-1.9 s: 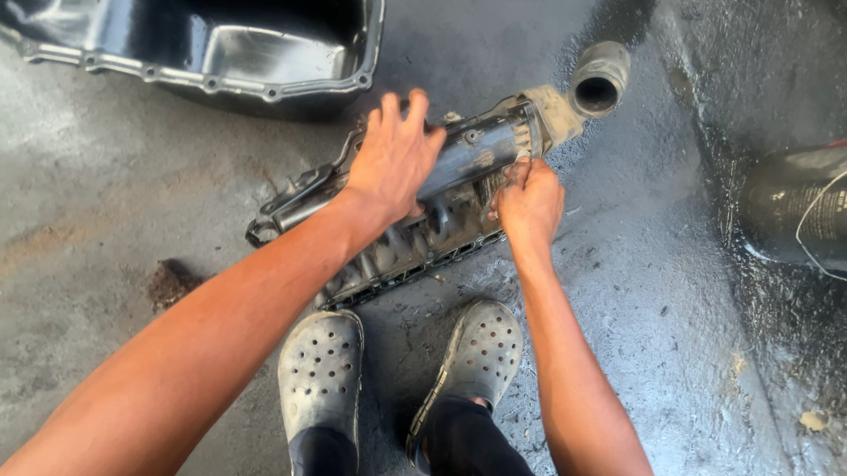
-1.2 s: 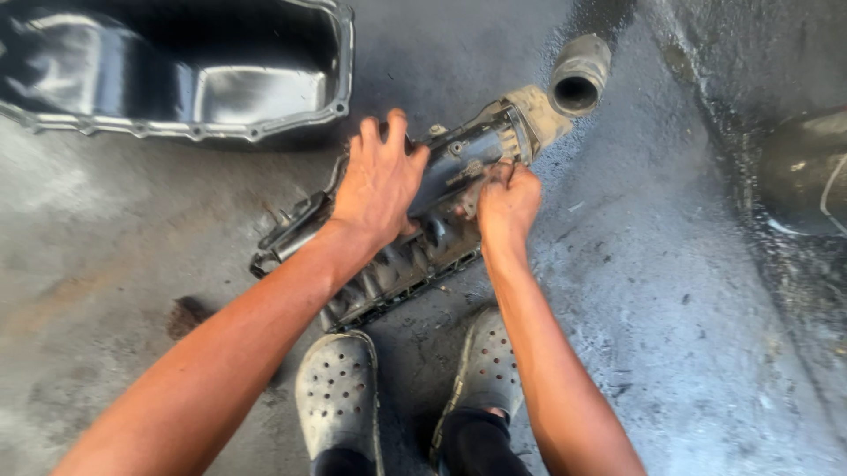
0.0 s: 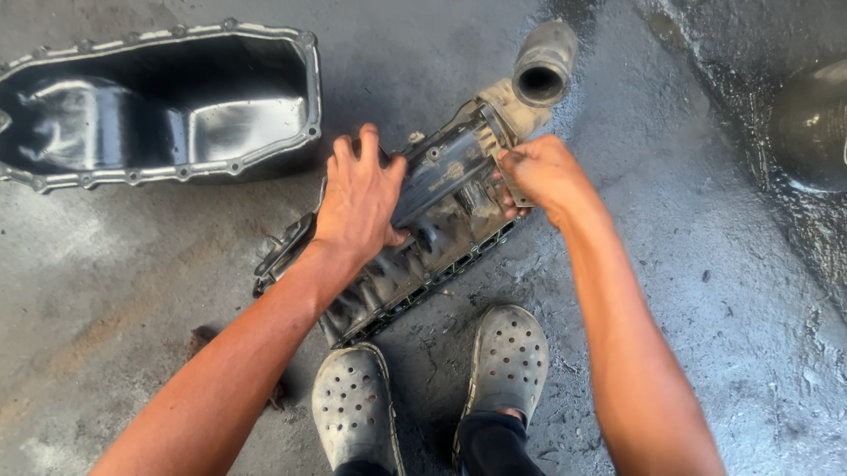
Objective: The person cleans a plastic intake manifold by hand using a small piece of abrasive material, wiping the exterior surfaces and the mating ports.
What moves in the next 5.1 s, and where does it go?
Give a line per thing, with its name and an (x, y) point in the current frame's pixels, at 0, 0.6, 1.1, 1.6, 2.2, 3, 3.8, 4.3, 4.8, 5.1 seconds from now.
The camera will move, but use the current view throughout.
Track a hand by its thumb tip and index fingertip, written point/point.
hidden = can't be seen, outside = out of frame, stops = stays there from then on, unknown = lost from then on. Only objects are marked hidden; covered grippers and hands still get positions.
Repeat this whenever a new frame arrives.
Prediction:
plastic intake manifold with rubber hose: (408, 212) (406, 211) (405, 201) (399, 192) (401, 189) (405, 187) (413, 199) (406, 183) (404, 179) (404, 176)
small flat metal scraper blade: (511, 182) (485, 187) (471, 189) (456, 202) (459, 197) (548, 265) (534, 210) (501, 152) (512, 160) (516, 157)
left hand: (397, 241)/(383, 168) (397, 241)/(383, 167) (395, 236)/(389, 154) (390, 237)/(393, 150) (388, 233)/(391, 148) (396, 228)/(396, 150) (385, 229)/(393, 169) (372, 197)/(387, 155) stops
right hand: (499, 152)/(495, 176) (492, 164)/(489, 181) (482, 158)/(471, 172) (478, 166)/(462, 182) (482, 165)/(464, 178) (560, 256)/(546, 255) (529, 209)/(535, 199) (500, 163)/(504, 150) (493, 161)/(496, 151) (502, 154)/(509, 146)

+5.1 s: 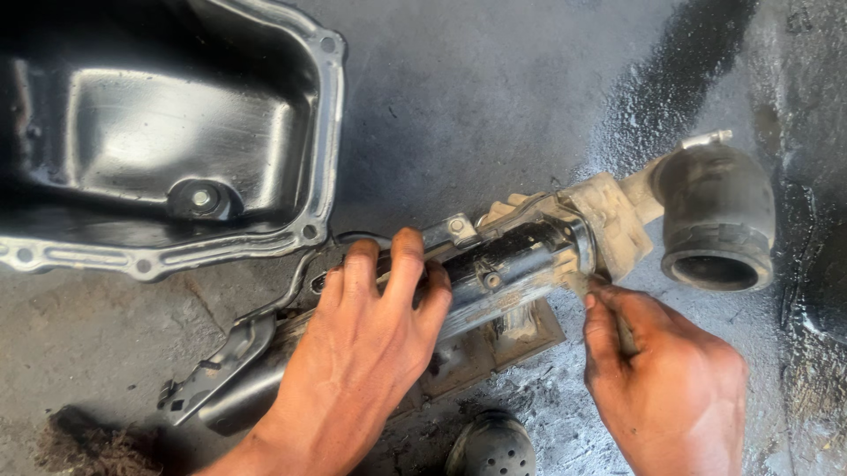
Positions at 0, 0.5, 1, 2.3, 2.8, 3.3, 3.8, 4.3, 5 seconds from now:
plastic intake manifold with rubber hose: (446, 307) (450, 306) (451, 306) (447, 303) (445, 300) (413, 299) (426, 314) (422, 326) (460, 311)
small flat metal scraper blade: (611, 317) (629, 323) (639, 334) (614, 313) (694, 309) (672, 343) (649, 349) (631, 354) (637, 354)
left hand: (392, 325)/(419, 261) (394, 327)/(418, 258) (394, 328)/(420, 263) (397, 325)/(410, 269) (421, 303)/(397, 227) (382, 333)/(373, 293) (336, 326)/(332, 280) (344, 326)/(341, 287) (434, 292)/(438, 267)
right hand: (593, 307)/(601, 289) (595, 334)/(584, 315) (627, 341)/(620, 316) (622, 292)/(616, 277) (709, 317)/(704, 320) (669, 344)/(671, 341) (631, 348)/(630, 351) (625, 353)/(622, 354) (629, 369)/(639, 364)

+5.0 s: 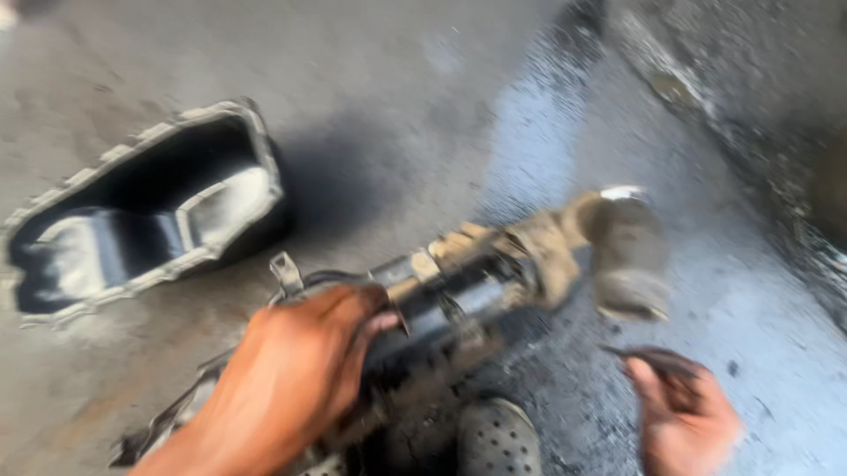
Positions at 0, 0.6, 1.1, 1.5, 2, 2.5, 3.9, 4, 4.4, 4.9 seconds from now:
plastic intake manifold with rubber hose: (397, 344) (373, 330) (383, 333) stops
small flat metal scraper blade: (648, 360) (509, 333) (515, 301) (510, 313) (500, 323) (526, 314) (511, 286) (500, 292) (504, 289) (508, 275)
left hand: (371, 333)/(375, 315) (342, 260)/(342, 251) (361, 263)/(356, 247) (363, 266)/(357, 246) stops
right hand: (644, 377)/(654, 369) (521, 334)/(517, 339) (514, 326)/(514, 336) (513, 330)/(497, 324) (513, 307)/(500, 297) (510, 303)/(525, 296) (504, 292)/(518, 295) (507, 291)/(519, 293) (499, 297)/(512, 294) (516, 288)/(528, 297)

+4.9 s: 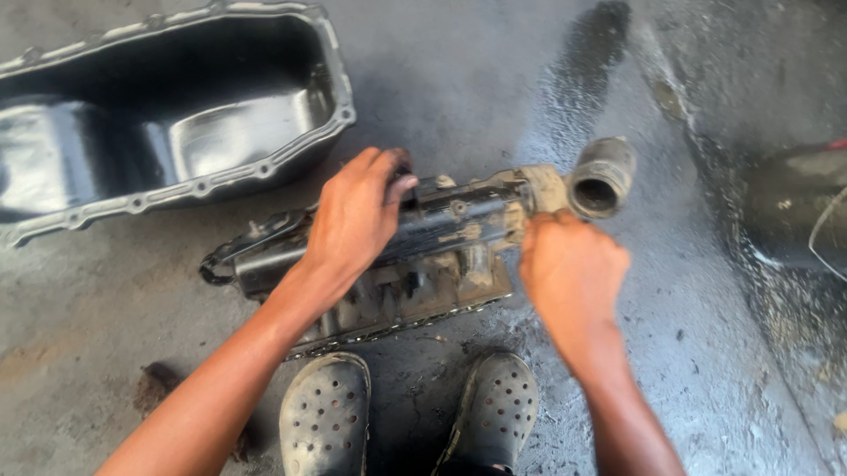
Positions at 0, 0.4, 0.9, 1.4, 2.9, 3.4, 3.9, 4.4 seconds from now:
plastic intake manifold with rubber hose: (418, 246) (414, 239) (407, 229) stops
small flat metal scraper blade: (532, 216) (536, 238) (524, 231) (522, 226) (528, 240) (528, 235) stops
left hand: (416, 183)/(409, 164) (413, 185)/(407, 169) (410, 190)/(406, 172) (407, 192)/(405, 173) (409, 200)/(408, 177) stops
right hand: (538, 227)/(545, 238) (546, 254)/(541, 236) (539, 263)/(525, 230) (532, 235)/(529, 228) (528, 243)/(533, 239) (523, 237)/(528, 236) stops

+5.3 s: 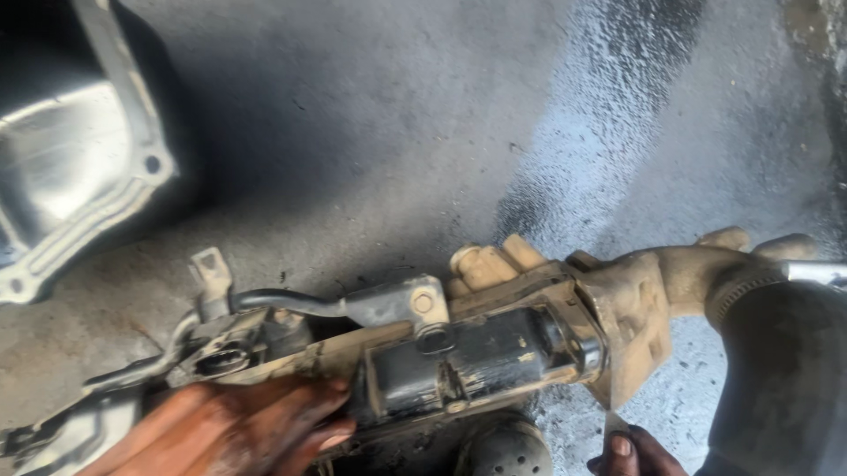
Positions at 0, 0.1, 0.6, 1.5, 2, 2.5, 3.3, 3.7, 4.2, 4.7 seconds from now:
plastic intake manifold with rubber hose: (364, 390) (357, 389) (348, 383) (362, 411) (335, 436) (337, 441) (312, 457) (307, 470) outside (393, 409)
small flat metal scraper blade: (615, 426) (627, 424) (581, 414) (593, 409) (592, 413) (581, 411) (582, 403) (560, 430) (573, 422) (622, 418)
left hand: (316, 433)/(329, 387) (309, 435)/(324, 390) (320, 402)/(310, 351) (347, 467)/(354, 428) outside/(368, 460) outside/(366, 453) outside/(341, 445) outside/(335, 450) outside/(329, 447) (359, 421)/(360, 384)
right hand: (628, 427)/(619, 424) (635, 427)/(629, 421) (594, 417)/(603, 412) (585, 425)/(600, 405) (591, 425)/(607, 421) (586, 447)/(607, 422) (596, 446)/(599, 417) (551, 458)/(564, 429) (567, 443)/(585, 427) (620, 427)/(631, 417)

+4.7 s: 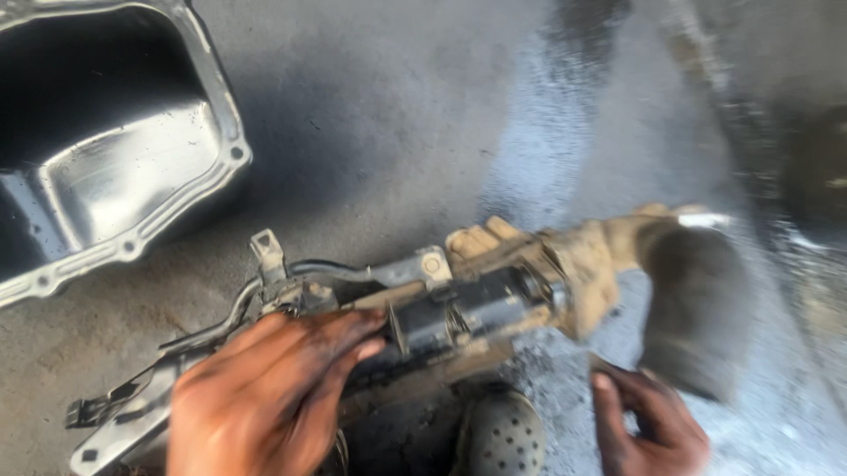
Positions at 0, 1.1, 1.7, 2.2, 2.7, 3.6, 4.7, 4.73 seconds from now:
plastic intake manifold with rubber hose: (384, 337) (379, 352) (374, 370) (375, 367) (374, 362) (379, 362) (372, 361) (371, 361)
small flat metal scraper blade: (602, 368) (622, 298) (599, 276) (609, 280) (611, 284) (577, 279) (591, 284) (591, 280)
left hand: (354, 349)/(353, 317) (368, 308)/(312, 230) (381, 330)/(300, 224) (377, 329)/(303, 226) (372, 321)/(303, 225) (371, 317)/(306, 224) stops
right hand: (601, 376)/(609, 365) (622, 318)/(624, 306) (596, 291)/(595, 274) (598, 289)/(597, 289) (600, 288)/(597, 286) (594, 293)/(593, 294) stops

